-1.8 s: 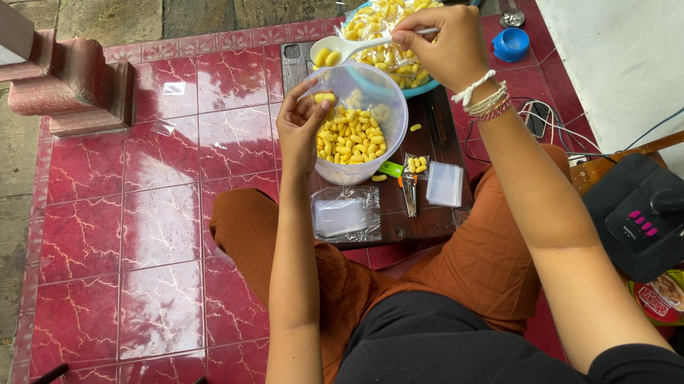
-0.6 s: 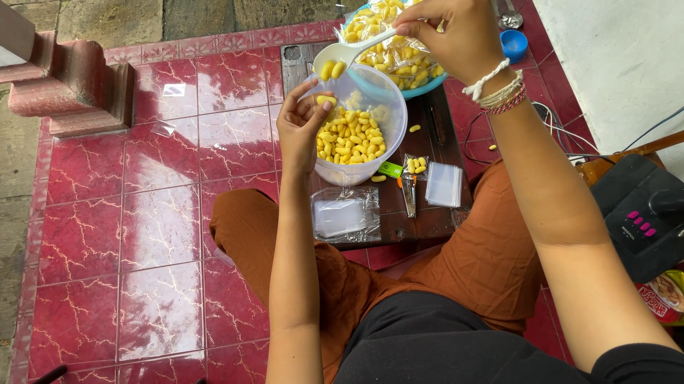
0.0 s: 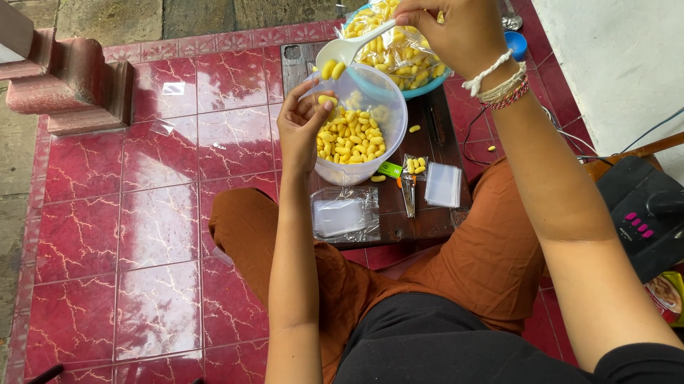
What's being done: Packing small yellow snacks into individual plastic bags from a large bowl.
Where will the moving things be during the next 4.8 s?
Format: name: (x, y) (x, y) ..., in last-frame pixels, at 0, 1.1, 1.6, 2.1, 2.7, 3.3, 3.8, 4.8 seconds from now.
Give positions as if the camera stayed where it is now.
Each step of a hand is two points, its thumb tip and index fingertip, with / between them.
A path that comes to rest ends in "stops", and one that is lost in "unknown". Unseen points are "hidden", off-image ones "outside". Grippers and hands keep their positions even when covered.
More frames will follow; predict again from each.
white plastic spoon: (357, 43) (351, 140) stops
small clear plastic bag of yellow snacks: (326, 102) (336, 105) (384, 182) (380, 205) (380, 215) (380, 220) stops
left hand: (331, 105)/(315, 80) (341, 112)/(328, 91) (385, 186)/(378, 168) (384, 203)/(380, 190) (382, 209)/(377, 202) (382, 212)/(378, 205) (374, 209)/(373, 202) (369, 208)/(374, 202)
right hand: (399, 13)/(400, 11) (396, 128)/(393, 109) (387, 183)/(386, 170) (383, 205)/(382, 199) (378, 205)/(378, 203) (381, 205)/(382, 206) stops

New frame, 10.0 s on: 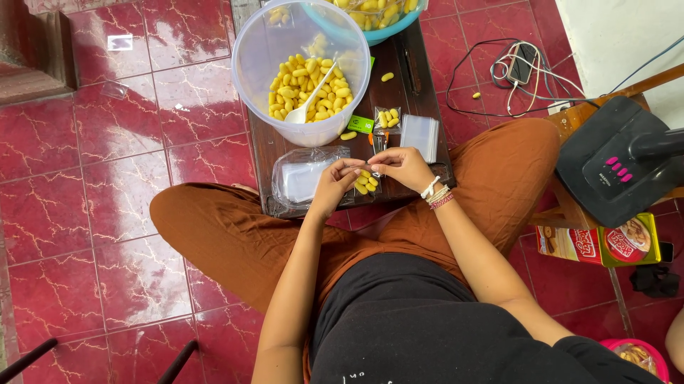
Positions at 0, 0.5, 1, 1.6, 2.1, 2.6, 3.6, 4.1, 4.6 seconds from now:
small clear plastic bag of yellow snacks: (367, 181) (366, 182) (369, 182) (373, 182) (377, 184) (374, 185) (348, 169) (350, 176) (347, 179)
left hand: (359, 170)/(362, 160) (357, 171)/(361, 162) (356, 170)/(362, 162) (359, 171)/(366, 165) (371, 176)/(375, 166) (370, 178)/(372, 166) (369, 173)/(349, 148) (370, 181)/(356, 153) (367, 186)/(355, 156)
right hand: (373, 169)/(371, 160) (373, 166)/(370, 161) (376, 166)/(373, 162) (379, 171)/(377, 162) (383, 177)/(378, 163) (383, 180)/(378, 171) (363, 176)/(369, 170) stops

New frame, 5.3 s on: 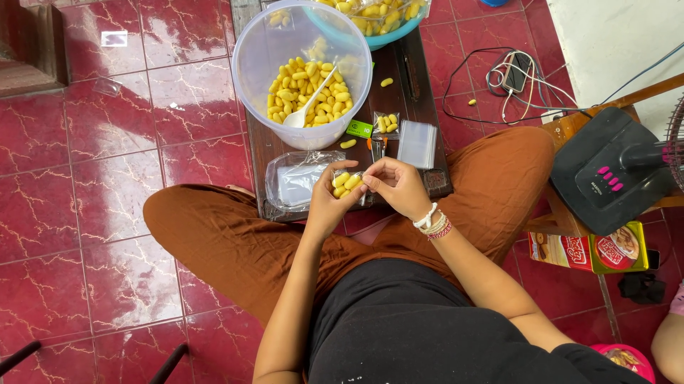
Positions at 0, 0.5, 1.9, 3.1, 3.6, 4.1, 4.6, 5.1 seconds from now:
small clear plastic bag of yellow snacks: (347, 183) (336, 179) (326, 177) (336, 184) (341, 186) (349, 187) stops
small metal stapler with orange tips: (376, 150) (376, 150) (377, 151) (380, 188) (376, 181) (378, 187) (379, 183) (391, 174)
left hand: (367, 190)/(354, 163) (355, 182)/(342, 160) (346, 178)/(333, 158) (357, 190)/(345, 161) (361, 194)/(352, 161) (364, 195)/(346, 162) (367, 197)/(347, 165) (369, 202)/(350, 166)
right hand: (365, 177)/(365, 175) (357, 164)/(353, 162) (360, 185)/(362, 172) (389, 210)/(370, 184) (381, 186)/(370, 174) (365, 194)/(371, 179) (365, 184)/(369, 182) (370, 185)/(381, 162)

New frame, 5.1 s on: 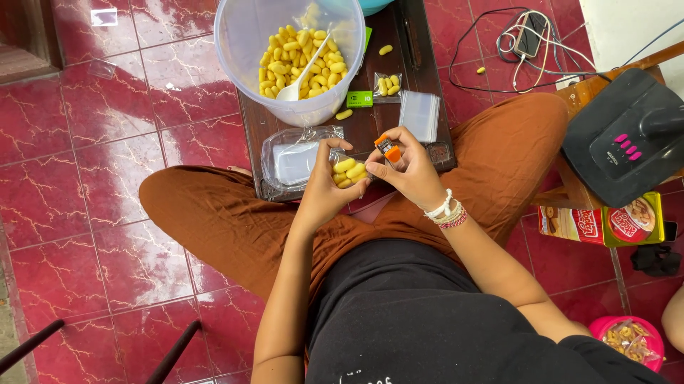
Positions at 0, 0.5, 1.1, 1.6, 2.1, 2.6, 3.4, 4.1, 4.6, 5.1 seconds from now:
small clear plastic bag of yellow snacks: (349, 172) (363, 134) (356, 129) (356, 130) (368, 134) (347, 119) (295, 40) hidden hidden hidden
small metal stapler with orange tips: (390, 153) (417, 133) (404, 131) (370, 155) (375, 153) (376, 133) (370, 136) stops
small empty clear plastic bag: hidden hidden hidden hidden hidden hidden (418, 104) (413, 107) (414, 108) (371, 139)
left hand: (367, 183)/(347, 145) (364, 158)/(349, 137) (352, 150)/(342, 132) (352, 148)/(338, 129) (361, 154)/(353, 133) (348, 144)/(338, 123) (290, 65)/(274, 26) (318, 57)/(315, 43) (385, 137)/(389, 126) (366, 141)/(368, 125)
right hand: (368, 165)/(380, 140) (385, 134)/(407, 120) (385, 133)/(400, 119) (360, 158)/(361, 147) (368, 151)/(367, 142) (367, 143)/(374, 119) (400, 123)/(406, 101) (399, 118)/(415, 94) (408, 111)/(407, 110) (366, 158)/(364, 153)

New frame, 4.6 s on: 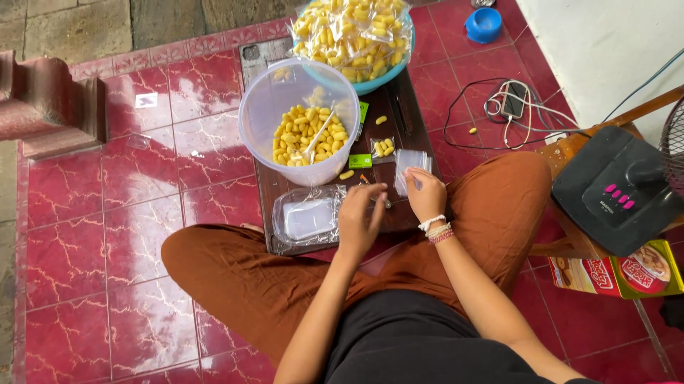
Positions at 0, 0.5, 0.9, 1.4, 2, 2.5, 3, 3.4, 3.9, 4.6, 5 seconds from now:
white plastic spoon: (316, 139) (316, 139) (316, 139) (316, 139) (316, 139) (312, 155) (312, 154) (315, 159) (325, 161) (307, 137) (316, 148)
small empty clear plastic bag: (411, 171) (373, 197) (364, 199) (355, 190) (334, 190) (293, 117) (304, 115) stops
left hand: (384, 195)/(386, 186) (368, 199)/(371, 185) (358, 199)/(359, 185) (361, 194)/(349, 179) (348, 199)/(338, 181) (298, 132)/(287, 108) (302, 129)/(297, 114) stops
right hand: (406, 173)/(405, 173) (369, 214)/(367, 209) (377, 217)/(368, 211) (373, 209)/(371, 195) (379, 143)/(376, 130) (334, 144)/(326, 142) (343, 151)/(333, 147) (339, 148)/(332, 144) (335, 142)/(332, 135) (331, 116)/(338, 120) (332, 118)/(338, 122)

